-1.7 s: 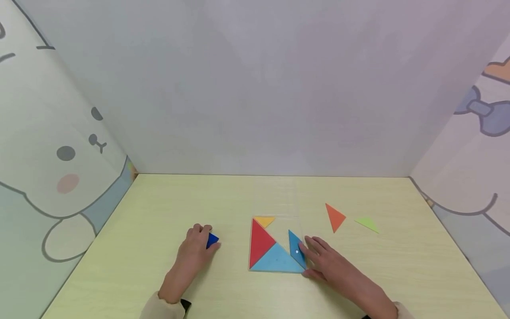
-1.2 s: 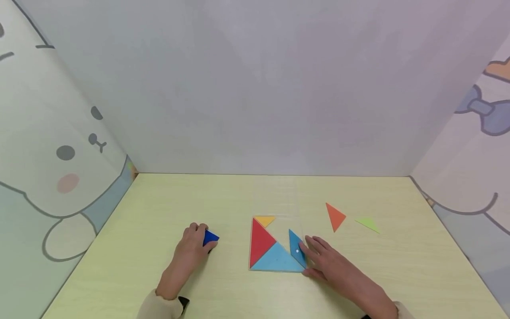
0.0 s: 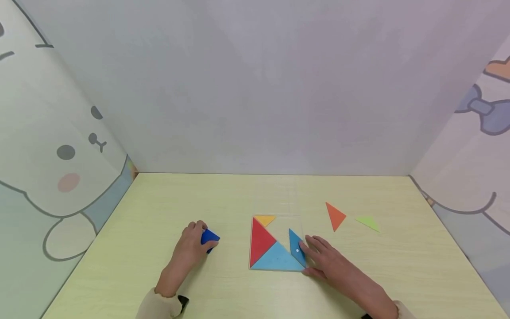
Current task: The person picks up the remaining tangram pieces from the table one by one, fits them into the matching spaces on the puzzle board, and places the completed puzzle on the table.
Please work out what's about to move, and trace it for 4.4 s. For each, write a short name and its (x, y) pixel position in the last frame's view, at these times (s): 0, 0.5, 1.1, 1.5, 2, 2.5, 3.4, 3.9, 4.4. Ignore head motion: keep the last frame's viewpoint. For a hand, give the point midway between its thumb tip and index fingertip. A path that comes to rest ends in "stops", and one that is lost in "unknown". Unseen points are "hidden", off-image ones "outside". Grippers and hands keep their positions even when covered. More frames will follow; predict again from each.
dark blue square tangram piece: (210, 240) (215, 243) (218, 243) (221, 241) (227, 239) (236, 234) (252, 228) (258, 225) (264, 224)
left hand: (208, 240) (211, 239) (215, 238) (219, 236) (224, 233) (233, 229) (249, 222) (256, 220) (262, 219)

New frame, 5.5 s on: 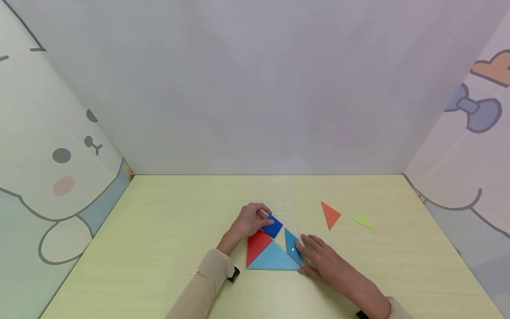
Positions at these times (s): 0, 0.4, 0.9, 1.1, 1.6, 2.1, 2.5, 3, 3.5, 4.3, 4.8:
left hand: (273, 221) (274, 222) (276, 225) (276, 226) (277, 225) (276, 226) (274, 225) (268, 223) (266, 228) (259, 238) (254, 241)

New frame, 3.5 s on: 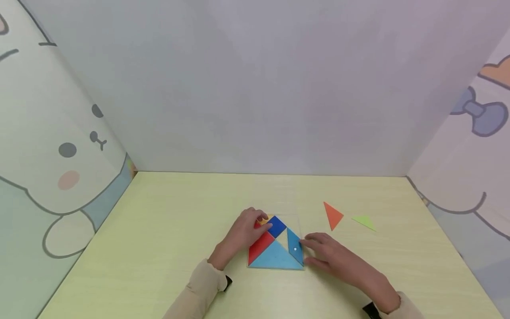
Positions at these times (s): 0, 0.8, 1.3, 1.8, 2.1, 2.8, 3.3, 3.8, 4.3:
left hand: (269, 227) (262, 237) (257, 240) (258, 245) (255, 246) (253, 252) stops
right hand: (304, 255) (320, 244) (328, 239) (336, 236) (341, 231) (352, 226) (362, 224) (367, 224) (369, 224)

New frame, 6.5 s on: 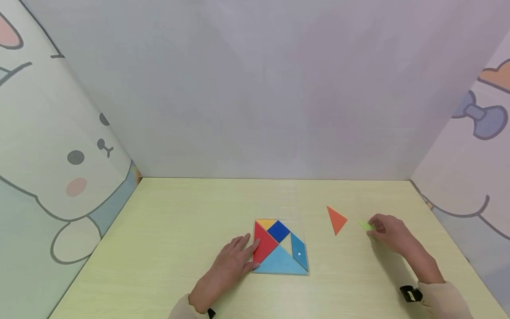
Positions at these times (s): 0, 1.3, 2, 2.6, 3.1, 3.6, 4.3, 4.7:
small light green triangle tangram piece: (367, 227) (362, 229) (352, 228) (340, 230) (331, 231) (323, 231) (315, 232) (311, 233)
right hand: (374, 232) (368, 230) (360, 228) (347, 229) (336, 230) (328, 229) (319, 229) (314, 230)

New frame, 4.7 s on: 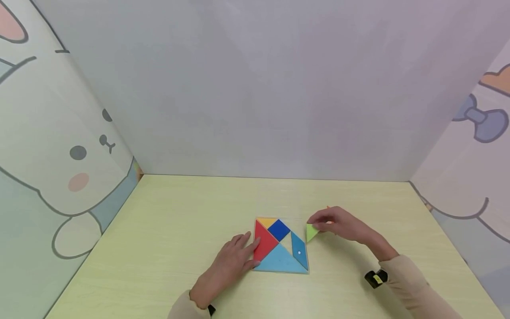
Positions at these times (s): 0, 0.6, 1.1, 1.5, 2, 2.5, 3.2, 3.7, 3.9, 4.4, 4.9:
small light green triangle tangram piece: (312, 232) (302, 235) (295, 238) (291, 241) stops
right hand: (314, 229) (303, 233) (294, 236) (289, 238) (286, 240) stops

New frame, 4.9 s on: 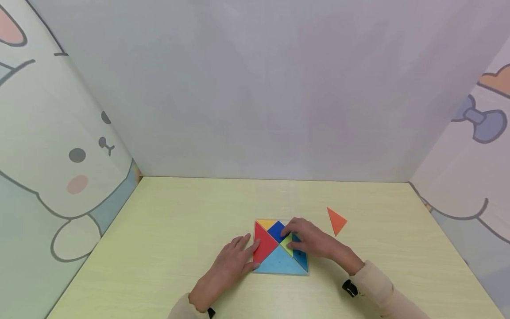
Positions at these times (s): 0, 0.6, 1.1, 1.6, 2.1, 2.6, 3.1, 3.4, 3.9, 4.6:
right hand: (285, 246) (287, 243) (296, 234) (306, 229) (316, 225) (325, 222) (332, 220) (337, 219) (342, 220) (340, 225)

